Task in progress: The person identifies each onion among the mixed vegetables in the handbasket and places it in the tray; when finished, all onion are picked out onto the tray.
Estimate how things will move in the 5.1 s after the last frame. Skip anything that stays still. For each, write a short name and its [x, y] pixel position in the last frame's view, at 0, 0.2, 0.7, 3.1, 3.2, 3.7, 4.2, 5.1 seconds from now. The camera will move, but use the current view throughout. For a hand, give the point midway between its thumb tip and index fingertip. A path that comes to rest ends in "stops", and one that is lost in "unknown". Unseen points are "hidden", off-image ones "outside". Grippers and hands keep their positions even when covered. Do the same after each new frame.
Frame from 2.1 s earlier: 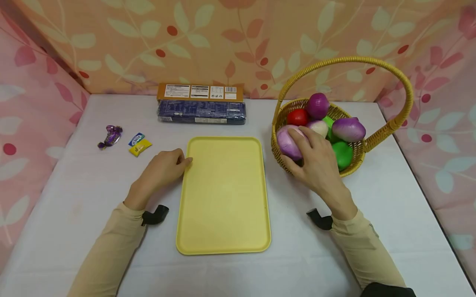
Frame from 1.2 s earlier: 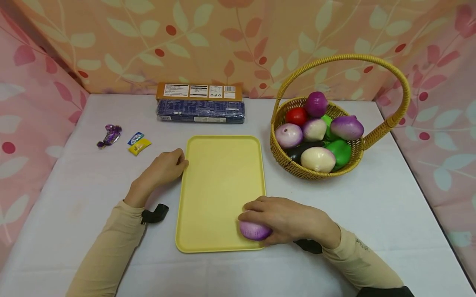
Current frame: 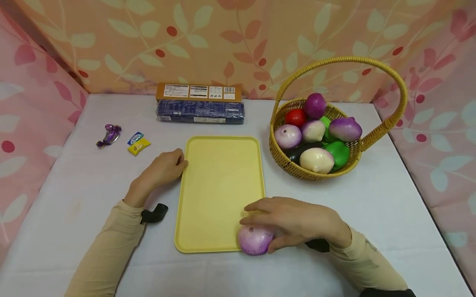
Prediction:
cream white onion: [317, 160] [317, 160] [314, 160] [251, 199] stops
medium violet onion: [345, 129] [345, 129] [345, 129] [345, 129] [345, 129] [345, 129] [334, 128] [250, 170]
right hand: [254, 235] [277, 180] [311, 155] [254, 191] [261, 181] [336, 117] [331, 121] [249, 171]

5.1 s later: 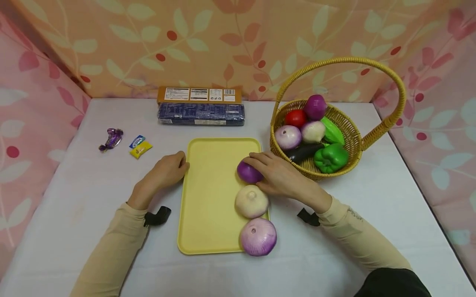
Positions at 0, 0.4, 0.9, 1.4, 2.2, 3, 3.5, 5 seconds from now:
small magenta onion: [315, 107] [315, 107] [315, 107] [314, 108] [312, 109] [248, 142] [248, 147] [249, 145]
right hand: [250, 171] [251, 173] [251, 174] [294, 115] [307, 107] [246, 140] [243, 143] [283, 133]

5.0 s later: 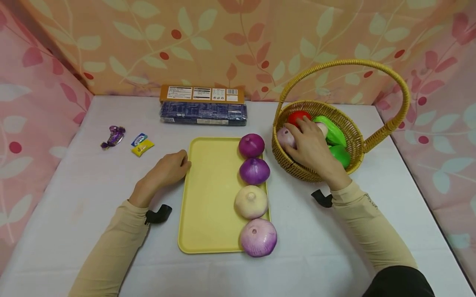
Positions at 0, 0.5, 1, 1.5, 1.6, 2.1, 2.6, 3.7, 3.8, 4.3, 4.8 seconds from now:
large purple onion with pale base: [288, 138] [289, 135] [254, 165] [224, 222] [225, 223] [224, 232] stops
white onion with purple tip: [321, 130] [321, 130] [321, 130] [321, 130] [321, 130] [321, 130] [321, 130] [312, 133] [313, 134] [289, 132] [224, 195]
right hand: [285, 134] [287, 134] [253, 168] [218, 232] [217, 233] [217, 244] [219, 244] [310, 129] [309, 129] [288, 132] [220, 198]

